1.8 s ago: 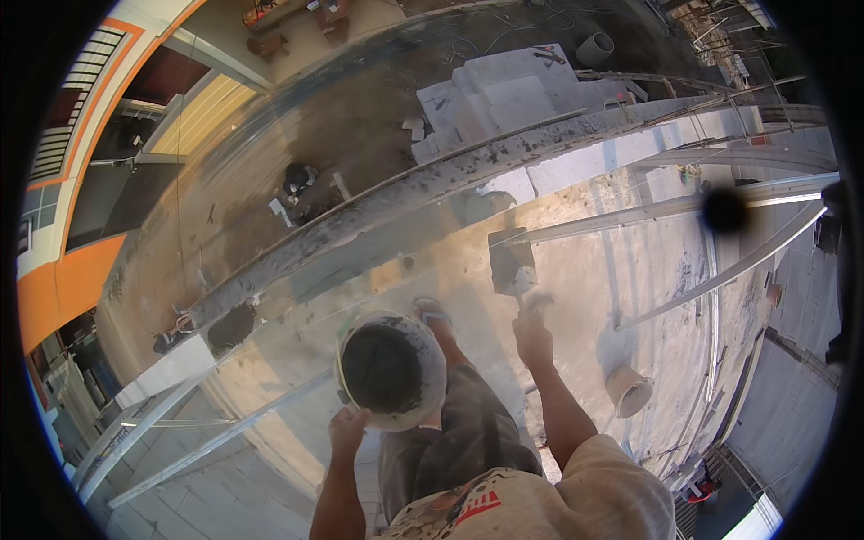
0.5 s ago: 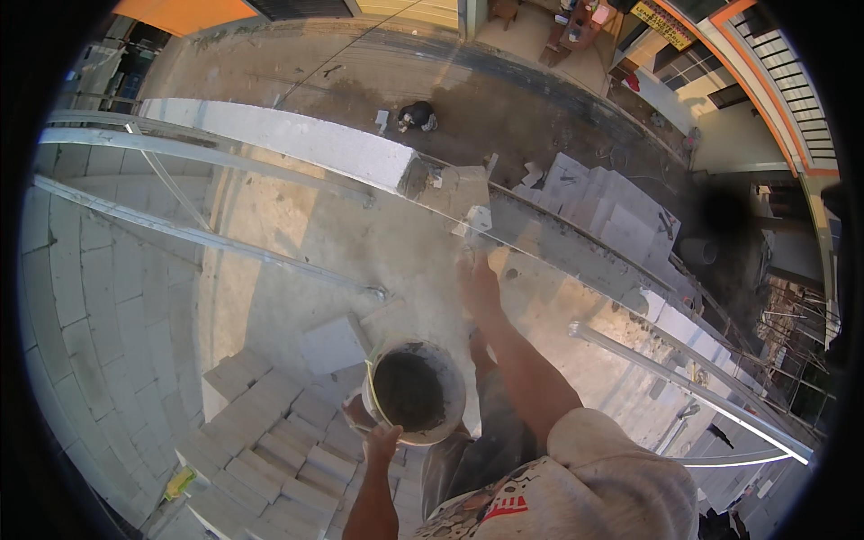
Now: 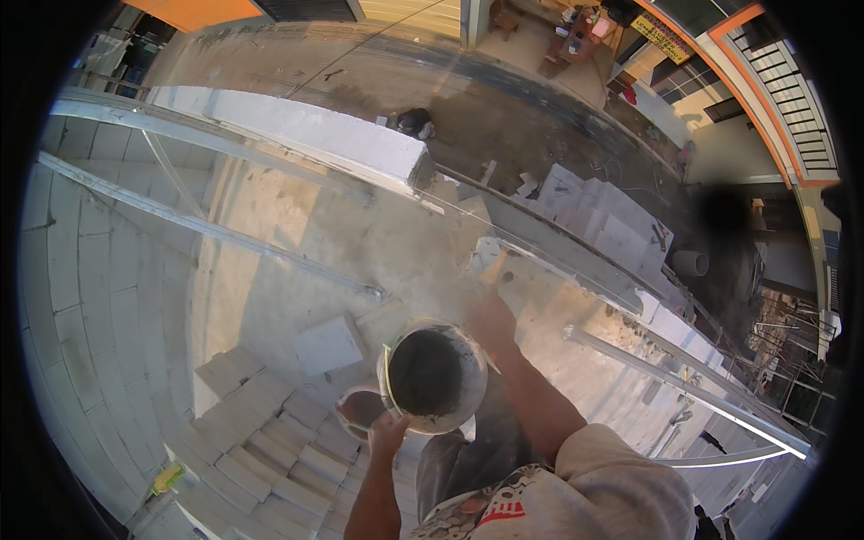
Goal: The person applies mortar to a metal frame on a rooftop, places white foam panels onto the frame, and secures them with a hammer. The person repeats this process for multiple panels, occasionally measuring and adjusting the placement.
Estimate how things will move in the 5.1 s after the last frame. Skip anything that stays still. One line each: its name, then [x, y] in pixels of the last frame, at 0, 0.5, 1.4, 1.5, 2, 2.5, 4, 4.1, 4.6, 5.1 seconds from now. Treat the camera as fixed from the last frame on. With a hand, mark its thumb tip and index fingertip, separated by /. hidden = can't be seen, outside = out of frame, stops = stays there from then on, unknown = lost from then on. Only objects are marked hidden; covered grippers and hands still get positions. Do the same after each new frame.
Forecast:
white mortar bucket with yellow handle: [432, 377] [424, 384] [427, 372] [426, 365] [445, 317] [460, 292] [441, 290] stops
trowel with wooden handle: [477, 240] [474, 209] [571, 287] [597, 305] [588, 345] [469, 312] hidden hidden hidden hidden
left hand: [406, 416]/[401, 417] [403, 418]/[397, 420] [392, 396]/[388, 395] [394, 389]/[389, 388] [414, 347]/[412, 348] [428, 321]/[421, 322] outside outside outside outside
right hand: [469, 301]/[483, 290] [504, 224]/[505, 216] [550, 325]/[560, 323] [571, 336]/[581, 337] [568, 374]/[564, 378] [485, 349]/[495, 343] [340, 494]/[349, 482] [338, 492]/[346, 483] [334, 531]/[342, 530] outside/[309, 532]

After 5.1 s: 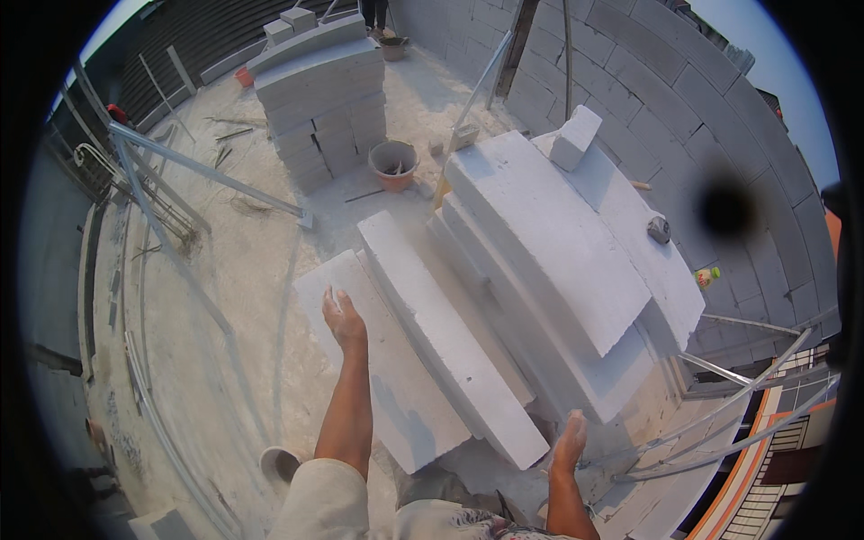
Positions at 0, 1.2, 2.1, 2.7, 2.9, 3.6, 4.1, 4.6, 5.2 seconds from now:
white foam block panel: [451, 340] outside outside outside outside outside outside outside outside
left hand: [341, 295]/[327, 289] [500, 439]/[491, 435] outside outside outside outside outside outside outside
right hand: [571, 410]/[569, 410] outside outside outside outside outside stops

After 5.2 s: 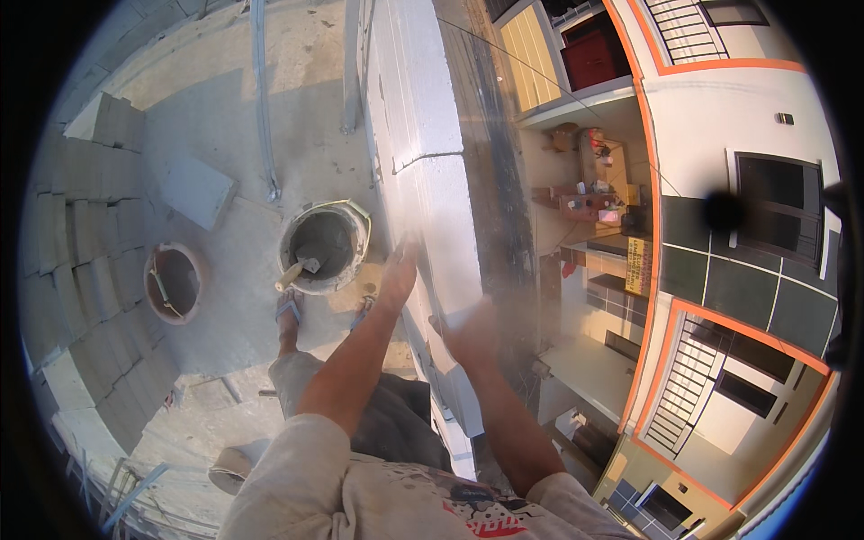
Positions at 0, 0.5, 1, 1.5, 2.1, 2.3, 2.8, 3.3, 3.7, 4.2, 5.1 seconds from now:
white foam block panel: [444, 263] [430, 248] [425, 244] [429, 300] [437, 283] [424, 311] stops
claw hammer: [267, 393] [267, 393] [267, 393] [267, 393] [267, 393] [267, 393] [267, 393] [328, 424] [400, 490] [499, 494] [542, 483]
left hand: [415, 241]/[411, 232] [426, 162]/[413, 168] [418, 160]/[402, 177] [401, 148]/[383, 158] [408, 125]/[389, 125] [393, 223]/[371, 202] [275, 284]/[274, 252] [302, 183]/[301, 139] [448, 72]/[468, 74] [433, 81]/[429, 55] [432, 145]/[428, 108]
right hand: [437, 321]/[480, 302] [430, 318]/[472, 301] [428, 322]/[472, 295] [464, 439]/[490, 431] [293, 487]/[298, 492] [261, 460]/[259, 461] [286, 388]/[289, 395] [293, 390]/[290, 393] [337, 440]/[330, 441] [409, 445]/[396, 438] [412, 433]/[399, 431]

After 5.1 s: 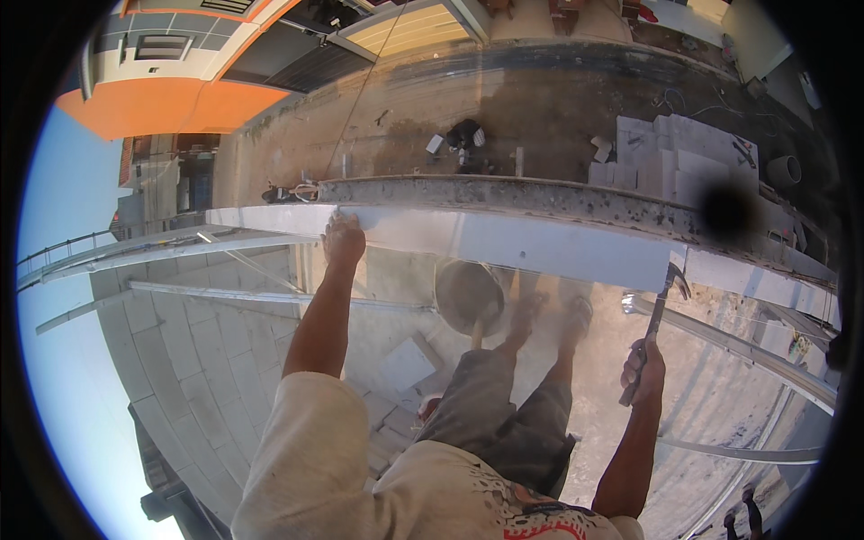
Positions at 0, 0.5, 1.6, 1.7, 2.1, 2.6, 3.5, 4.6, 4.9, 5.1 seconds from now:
claw hammer: [656, 317] [657, 314] [713, 307] [736, 311] [674, 303] [673, 302] [594, 370] [391, 274] [355, 279] [395, 259]
left hand: [356, 215]/[335, 212] [364, 215]/[337, 210] [362, 218]/[337, 211] [362, 219]/[337, 212] [362, 219]/[337, 211] [365, 221]/[340, 212] [376, 217]/[345, 212] stops
right hand: [654, 336]/[639, 349] [649, 335]/[632, 348] [698, 336]/[679, 346] [711, 335]/[693, 341] [662, 330]/[646, 348] [660, 332]/[645, 352] [596, 430]/[615, 429] [460, 318]/[483, 317] [433, 313]/[454, 302] [453, 299]/[475, 300]

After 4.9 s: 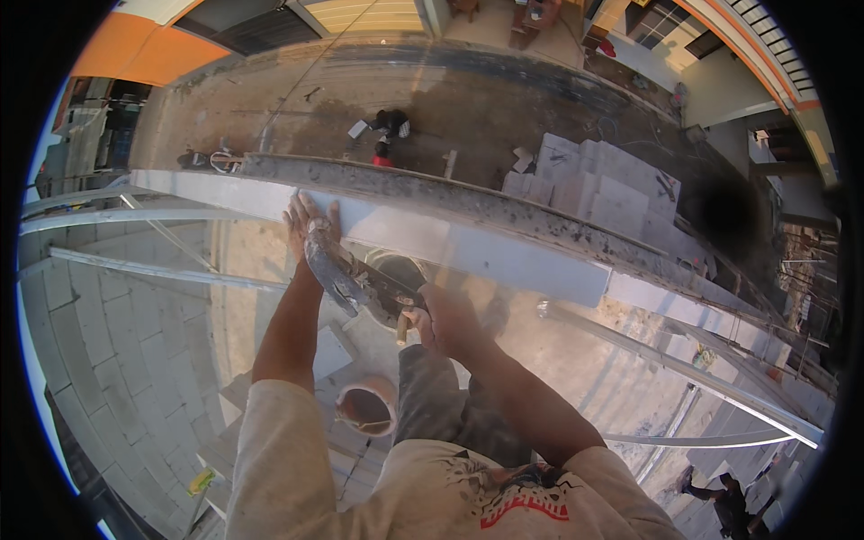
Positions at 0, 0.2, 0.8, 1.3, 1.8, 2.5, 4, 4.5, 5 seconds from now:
claw hammer: [354, 277] [375, 255] [472, 286] [535, 416] [472, 458] [439, 416] [527, 413] stops
left hand: [335, 209]/[301, 196] [333, 205]/[299, 194] [330, 206]/[297, 194] [335, 192]/[304, 181] [363, 172]/[339, 165] [549, 267]/[534, 258] [595, 400]/[595, 392] [613, 383]/[611, 380] [546, 446]/[552, 440]
right hand: [404, 311]/[423, 302] [414, 297]/[433, 300] [496, 347]/[504, 347] [522, 454]/[528, 464] [464, 489]/[456, 493] [425, 459]/[416, 455] [439, 493]/[434, 485] [388, 337]/[387, 329] [359, 417]/[357, 407]

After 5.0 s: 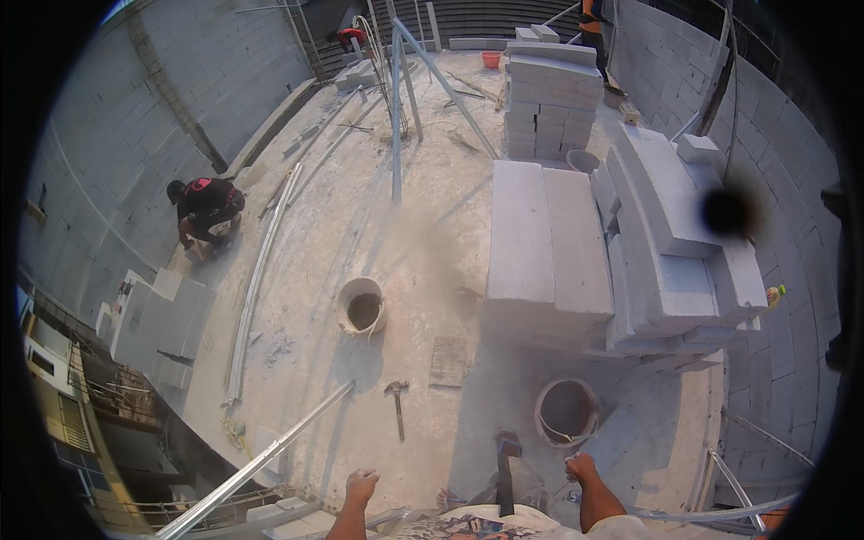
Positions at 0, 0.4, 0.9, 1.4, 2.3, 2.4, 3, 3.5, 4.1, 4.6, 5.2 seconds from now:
white mortar bucket with yellow handle: [532, 537] [532, 537] [532, 537] [532, 537] [474, 521] [467, 522] [328, 518] [311, 533] outside outside outside
trowel with wooden handle: hidden hidden hidden [478, 496] [478, 496] [478, 496] [405, 481] [356, 490] outside [333, 524] [428, 503]
left hand: [376, 476]/[371, 472] [450, 511]/[452, 511] outside [579, 534]/[593, 537] [502, 527]/[508, 533] [495, 530]/[500, 538] outside outside outside outside outside
right hand: [569, 462]/[570, 466] [594, 403]/[599, 403] [519, 416]/[527, 412] [474, 391]/[481, 384] [489, 389]/[489, 379] [475, 396]/[477, 387] [393, 464]/[399, 449] [355, 473]/[350, 465] outside [336, 508]/[318, 515] [412, 519]/[387, 526]

